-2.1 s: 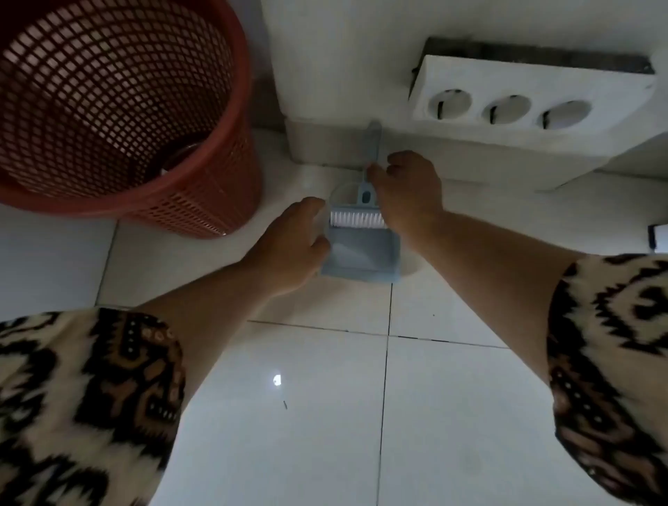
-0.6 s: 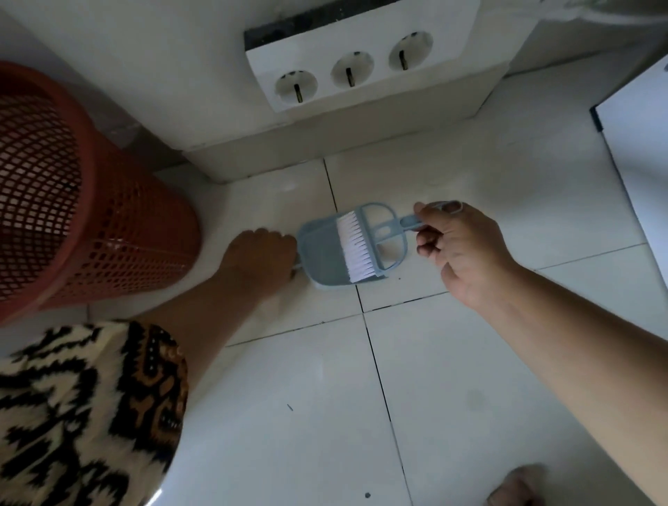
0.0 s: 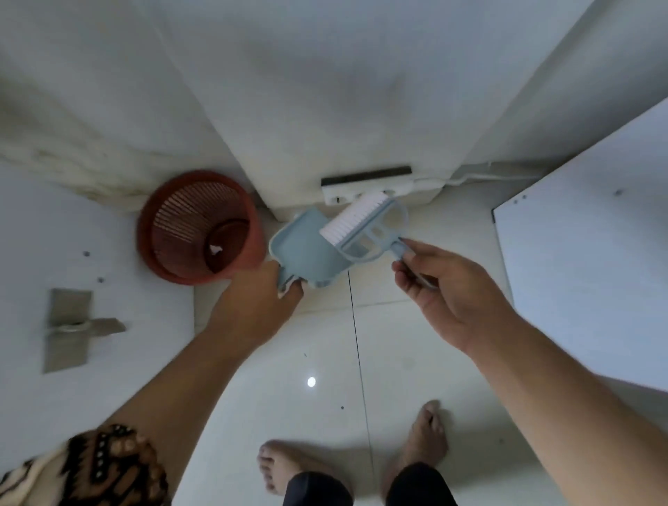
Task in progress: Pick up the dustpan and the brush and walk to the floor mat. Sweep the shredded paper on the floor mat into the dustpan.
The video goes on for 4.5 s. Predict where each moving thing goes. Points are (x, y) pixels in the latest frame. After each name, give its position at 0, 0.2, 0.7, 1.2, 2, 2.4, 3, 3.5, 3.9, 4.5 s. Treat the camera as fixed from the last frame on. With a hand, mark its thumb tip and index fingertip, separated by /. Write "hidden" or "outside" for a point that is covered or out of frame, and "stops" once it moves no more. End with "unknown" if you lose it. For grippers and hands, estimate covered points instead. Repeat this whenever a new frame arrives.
small blue dustpan: (307, 248) (277, 243) hidden hidden hidden hidden hidden hidden outside outside
blue hand brush with white bristles: (371, 232) (412, 170) hidden hidden hidden hidden hidden hidden outside outside
left hand: (296, 279)/(285, 278) (257, 294)/(244, 306) unknown
right hand: (405, 259)/(395, 246) (478, 233)/(457, 226) unknown

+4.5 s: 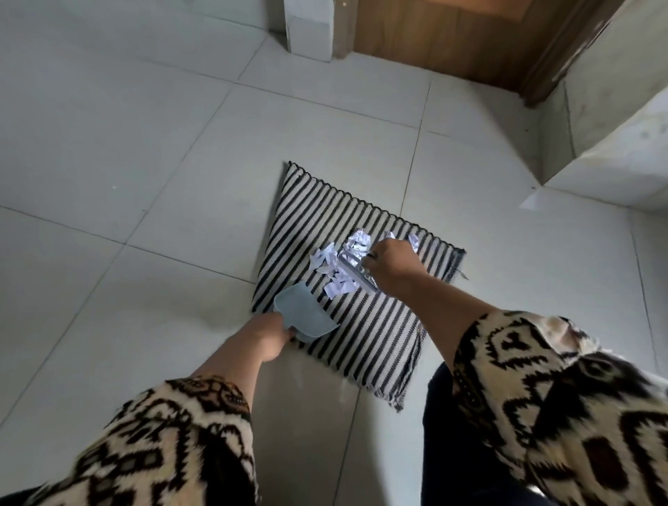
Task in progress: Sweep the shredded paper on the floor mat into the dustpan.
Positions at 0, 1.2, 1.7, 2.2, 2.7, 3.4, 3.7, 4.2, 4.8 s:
small blue dustpan: (304, 312) (301, 310) (301, 310) (302, 311) (296, 306) (288, 311) stops
blue hand brush with white bristles: (359, 269) (351, 271) (346, 270) (340, 283) (316, 251) (317, 255) (306, 292) (321, 272) (309, 252)
left hand: (288, 327)/(284, 337) (285, 325)/(274, 325) (283, 327)/(275, 327) (283, 328)/(276, 329) (289, 319)/(277, 328) (277, 328)/(265, 333) stops
right hand: (368, 258)/(371, 273) (359, 259)/(361, 275) (357, 260)/(358, 278) (346, 273)/(351, 289) (334, 257)/(331, 264) (338, 255)/(335, 264) (327, 286)/(323, 285) (334, 275)/(334, 284) (329, 256)/(326, 260)

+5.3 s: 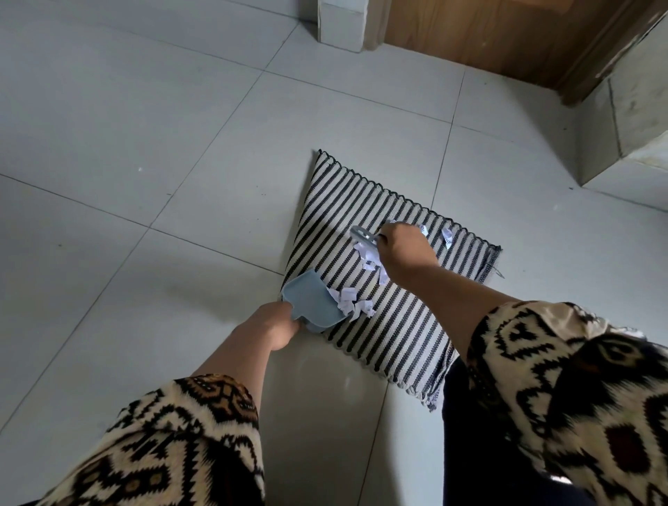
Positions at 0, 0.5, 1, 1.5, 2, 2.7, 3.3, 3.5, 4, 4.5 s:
small blue dustpan: (313, 300) (318, 305) (334, 301) (334, 302) (346, 304) (365, 272) (379, 256) (376, 255) (361, 287) (361, 291)
blue hand brush with white bristles: (366, 238) (363, 254) (392, 263) (380, 284) (370, 286) (403, 249) (433, 215) (453, 225) (441, 258) (420, 268)
shredded white paper: (360, 282) (359, 300) (369, 297) (376, 297) (363, 301) (386, 269) (404, 249) (402, 249) (382, 280) (380, 284)
left hand: (297, 317)/(290, 325) (299, 320)/(294, 324) (314, 314)/(308, 323) (318, 318)/(312, 323) (327, 320)/(321, 329) (351, 296)/(354, 293) (364, 281)/(367, 275) (363, 279)/(367, 274) (341, 301)/(342, 308) (337, 302)/(336, 312)
right hand: (384, 233)/(383, 250) (379, 239)/(378, 253) (412, 253)/(405, 260) (399, 274)/(389, 278) (388, 274)/(383, 284) (435, 232)/(424, 247) (472, 206)/(456, 218) (492, 218)/(471, 225) (465, 259)/(453, 268) (439, 260)/(430, 269)

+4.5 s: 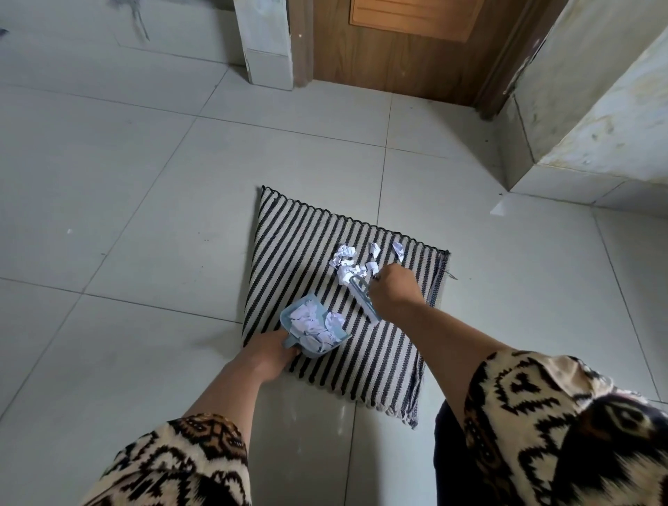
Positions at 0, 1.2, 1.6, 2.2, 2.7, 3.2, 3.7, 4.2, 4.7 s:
small blue dustpan: (313, 327) (341, 295) (337, 316) (335, 319) (332, 324) (327, 325) (325, 321) (322, 319) (321, 324)
blue hand brush with white bristles: (364, 296) (430, 266) (413, 287) (394, 284) (377, 285) (378, 265) (358, 288) (340, 286) (352, 278)
shredded white paper: (316, 326) (342, 295) (339, 315) (337, 318) (334, 323) (328, 323) stops
left hand: (288, 344)/(290, 353) (327, 322)/(331, 318) (326, 331)/(327, 331) (319, 330)/(323, 336) (314, 338)/(317, 343) (307, 340)/(307, 345) (304, 336)/(306, 341) (303, 338)/(307, 341) (302, 343)/(303, 346)
right hand: (381, 286)/(374, 296) (455, 259)/(444, 268) (435, 275)/(428, 289) (407, 277)/(399, 289) (389, 281)/(385, 299) (397, 262)/(394, 282) (365, 268)/(366, 287) (360, 283)/(358, 295) (368, 276)/(364, 294)

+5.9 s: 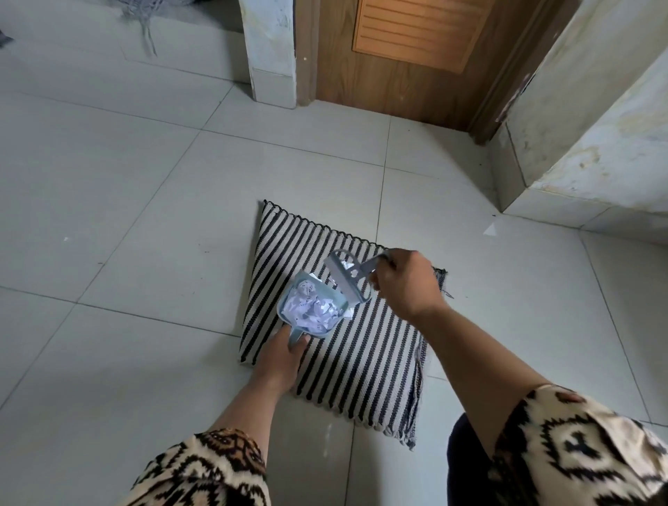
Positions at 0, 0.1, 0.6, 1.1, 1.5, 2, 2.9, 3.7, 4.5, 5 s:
small blue dustpan: (311, 308) (307, 305) (294, 340) (305, 343) (305, 316) (299, 322) (305, 324) (303, 327) (307, 326) (315, 315)
blue hand brush with white bristles: (353, 274) (356, 267) (354, 288) (314, 313) (341, 277) (357, 261) (344, 270) (318, 281) (316, 296) (329, 293)
shredded white paper: (312, 309) (306, 308) (294, 341) (306, 343) (305, 319) (300, 324) (307, 322) (304, 327) (309, 325) (314, 316)
left hand: (304, 335)/(306, 334) (301, 333)/(303, 332) (284, 364)/(286, 361) (296, 364)/(296, 355) (296, 343)/(298, 335) (290, 340)/(295, 348) (293, 345)/(293, 341) (291, 349)/(289, 348) (293, 348)/(287, 346) (304, 340)/(305, 335)
right hand: (383, 261)/(370, 273) (392, 256)/(377, 265) (370, 289)/(361, 301) (331, 304)/(324, 324) (368, 260)/(356, 271) (375, 267)/(361, 276) (362, 271)/(351, 281) (335, 285)/(332, 293) (334, 295)/(330, 306) (350, 281)/(343, 293)

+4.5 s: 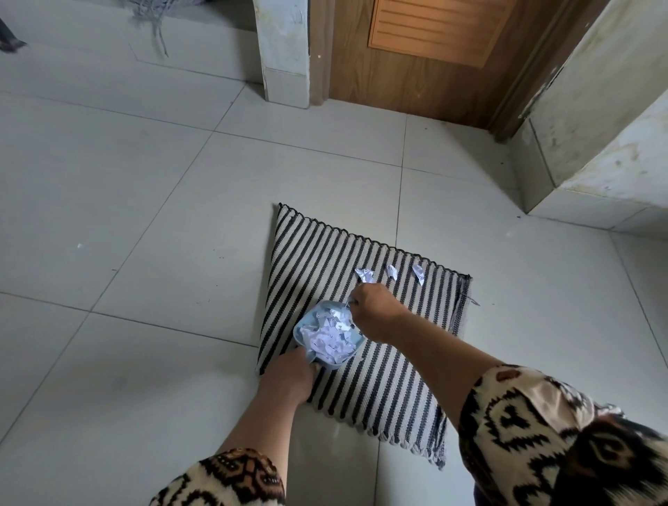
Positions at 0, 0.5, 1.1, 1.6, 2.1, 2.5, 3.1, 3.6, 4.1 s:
small blue dustpan: (328, 336) (337, 325) (354, 301) (353, 319) stops
blue hand brush with white bristles: (339, 306) (354, 303) (411, 266) (427, 260) (415, 266) (435, 255) (430, 258) (426, 270) (378, 284)
shredded white paper: (330, 335) (336, 326) (351, 304) (354, 319) (354, 320) (354, 319) (356, 314) (357, 315) (354, 319)
left hand: (314, 360)/(307, 357) (326, 353)/(326, 346) (347, 332)/(351, 329) (341, 340)/(343, 341) (339, 342)/(339, 341) (340, 340)/(338, 333) stops
right hand: (358, 304)/(356, 317) (377, 291)/(370, 304) (446, 247)/(435, 261) (445, 264)/(435, 275) (425, 276)/(419, 290) (460, 239)/(449, 252) (452, 247)/(440, 261) (451, 259)/(438, 272) (392, 284)/(384, 298)

